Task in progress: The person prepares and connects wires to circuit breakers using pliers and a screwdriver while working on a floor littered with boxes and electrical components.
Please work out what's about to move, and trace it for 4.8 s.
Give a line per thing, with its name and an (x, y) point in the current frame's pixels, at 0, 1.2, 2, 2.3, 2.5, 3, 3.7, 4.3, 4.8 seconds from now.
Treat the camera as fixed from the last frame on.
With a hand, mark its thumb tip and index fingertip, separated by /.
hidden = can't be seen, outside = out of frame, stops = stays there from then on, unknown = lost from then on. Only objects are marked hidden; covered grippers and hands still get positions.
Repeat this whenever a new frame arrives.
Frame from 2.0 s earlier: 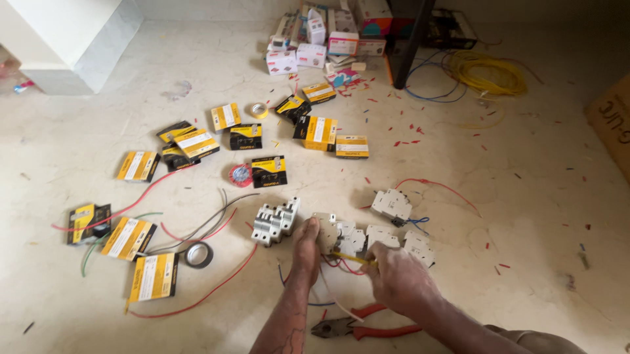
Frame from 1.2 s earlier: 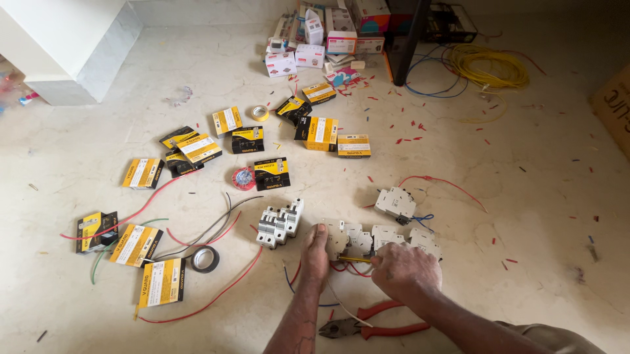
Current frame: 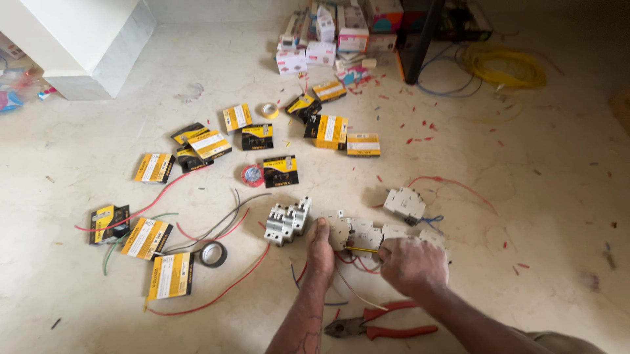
red-handled pliers: (370, 325) (370, 325) (370, 325) (370, 325) (368, 330) (369, 307) (369, 264) (361, 260) (359, 259)
yellow screwdriver: (370, 251) (366, 257) (366, 301) (364, 308) (356, 299) stops
short red jumper wire: hidden (346, 286) (306, 241) (325, 248) (327, 254) (326, 256) (325, 259) stops
white circuit breaker: (338, 231) (346, 244) stops
left hand: (322, 217)/(335, 216) (325, 266)/(330, 251) (311, 242)/(309, 233) (320, 238)/(327, 238) (324, 238)/(329, 240) (319, 235)/(317, 231) (319, 238)/(325, 232) (322, 240)/(327, 233) (324, 241)/(329, 234)
right hand: (382, 251)/(385, 257) (358, 258)/(352, 231) (375, 286)/(367, 277) (372, 300)/(366, 284) (390, 350)/(371, 307) (381, 323)/(372, 306) (382, 287)/(378, 284) (358, 276)/(362, 275) (359, 272)/(367, 277)

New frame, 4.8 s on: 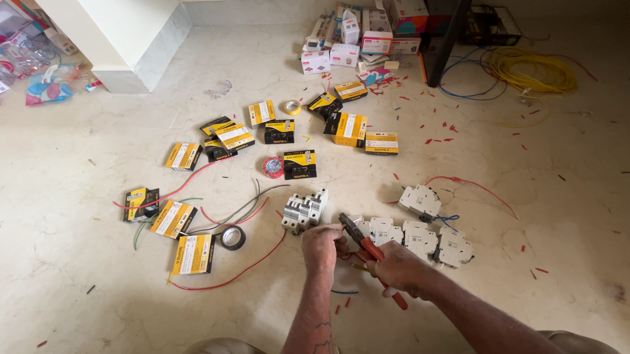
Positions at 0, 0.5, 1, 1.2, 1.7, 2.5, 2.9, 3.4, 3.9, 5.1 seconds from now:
red-handled pliers: (370, 250) (369, 248) (369, 249) (370, 249) (375, 247) (372, 240) (373, 242) (373, 243) (383, 236) (386, 291)
short red jumper wire: (342, 252) (342, 251) (343, 253) (342, 254) (343, 248) (345, 250) (347, 253) (351, 252) (358, 257) (327, 254)
left hand: (338, 232)/(343, 225) (337, 232)/(342, 224) (341, 231)/(346, 223) (341, 231)/(346, 224) (340, 225)/(345, 227) (346, 226)/(346, 230) (344, 228)/(349, 226) (343, 229)/(348, 224) (374, 241)/(352, 242) (320, 225)/(328, 226)
right hand: (370, 263)/(378, 268) (367, 262)/(378, 273) (354, 258)/(383, 279) (356, 258)/(390, 278) (378, 265)/(376, 266) (373, 254)/(389, 251) (372, 256)/(387, 255) (368, 257)/(385, 252) (382, 246)/(403, 242) (392, 310)/(403, 303)

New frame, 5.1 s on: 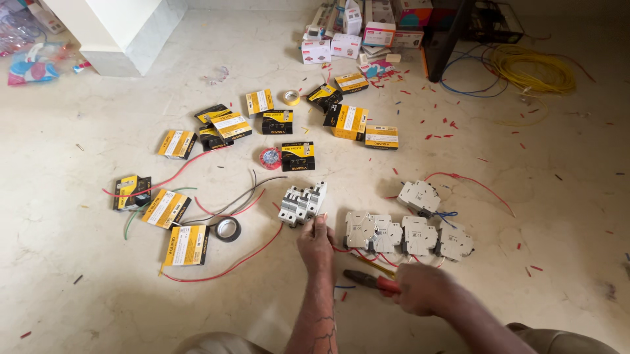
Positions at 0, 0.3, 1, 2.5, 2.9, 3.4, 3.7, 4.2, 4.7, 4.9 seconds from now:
red-handled pliers: (386, 284) (364, 285) (363, 295) (361, 266) (397, 265) (380, 238) (367, 243) (365, 245) (367, 242) (371, 248)
red wire piece: hidden hidden hidden (270, 250) (273, 246) (276, 244) (277, 243) (275, 238) (280, 229) (279, 239)
left hand: (320, 217)/(329, 218) (325, 219)/(330, 223) (281, 233)/(271, 227) (334, 225)/(334, 228) (336, 231)/(333, 236) (333, 223)/(337, 227) (335, 225)/(334, 228) (333, 229)/(330, 230) (366, 238)/(335, 230) (363, 243)/(331, 240)
right hand: (392, 302)/(403, 296) (372, 324)/(385, 291) (389, 257)/(389, 256) (357, 295)/(357, 288) (386, 276)/(384, 274) (382, 260)/(376, 260) (370, 256)/(373, 254) (366, 258)/(379, 267) (365, 260)/(370, 271) (366, 260)/(379, 271)

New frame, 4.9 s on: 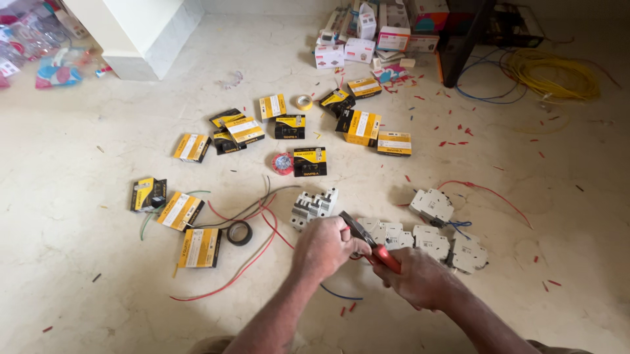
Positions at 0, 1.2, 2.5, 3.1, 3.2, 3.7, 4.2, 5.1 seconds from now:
red-handled pliers: (380, 254) (371, 278) (369, 292) stops
red wire piece: (287, 242) (281, 258) (297, 250) (300, 247) (302, 245) (303, 229) (301, 241) (296, 238)
short red jumper wire: (346, 248) (346, 248) (353, 249) (358, 250) (360, 250) (365, 255) (366, 254) (349, 252)
left hand: (373, 248)/(340, 245) (330, 212)/(333, 224) (352, 253)/(363, 246) (353, 257)/(365, 251) (351, 254)/(361, 251) (346, 257)/(350, 251) (352, 254)/(355, 253) (350, 256)/(353, 247)
right hand: (375, 266)/(388, 278) (393, 293)/(388, 283) (370, 254)/(376, 253) (370, 248)/(372, 241) (372, 248)/(373, 245) (366, 255)/(368, 251) (366, 251)/(368, 249) (374, 245)/(374, 250)

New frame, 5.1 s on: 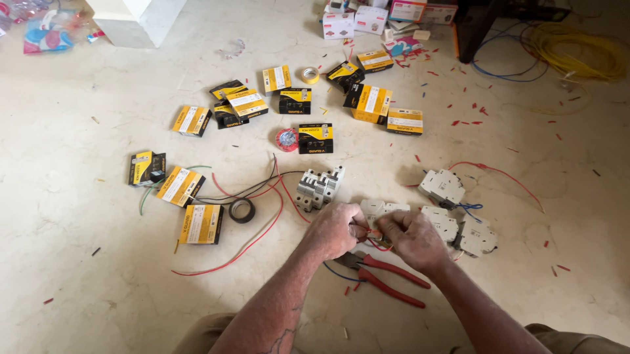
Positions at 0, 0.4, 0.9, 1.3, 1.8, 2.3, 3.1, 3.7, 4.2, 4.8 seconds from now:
short red jumper wire: (368, 231) (367, 234) (363, 232) (366, 227) (363, 227) (363, 227) (365, 226) (363, 221) stops
left hand: (357, 235)/(361, 226) (363, 231)/(359, 225) (365, 228)/(362, 225) (362, 229)/(358, 223) (363, 228)/(356, 221) (353, 225)/(357, 219) (355, 223)/(356, 218) (359, 219)/(355, 214) stops
right hand: (383, 224)/(382, 230) (372, 233)/(374, 223) (373, 232)/(373, 227) (376, 221)/(373, 228) (371, 228)/(369, 220) (371, 223)/(367, 234) (369, 218)/(368, 235) (393, 228)/(371, 210) (371, 222)/(374, 226) (369, 216)/(371, 212)

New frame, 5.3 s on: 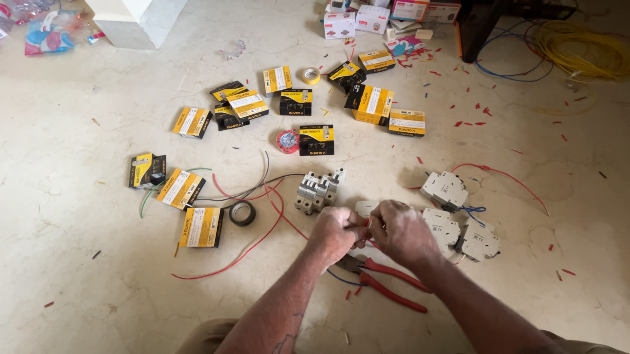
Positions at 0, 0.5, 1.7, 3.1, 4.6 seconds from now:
red wire piece: (299, 231) (296, 231) (299, 225) (297, 233) (288, 222)
left hand: (366, 232)/(365, 230) (359, 230)/(356, 227) (360, 234)/(359, 229) (358, 228)/(359, 228) (338, 208)/(333, 200)
right hand: (370, 216)/(379, 217) (375, 218)/(367, 224) (370, 220)/(365, 232) (366, 219)/(365, 224) (430, 253)/(420, 246)

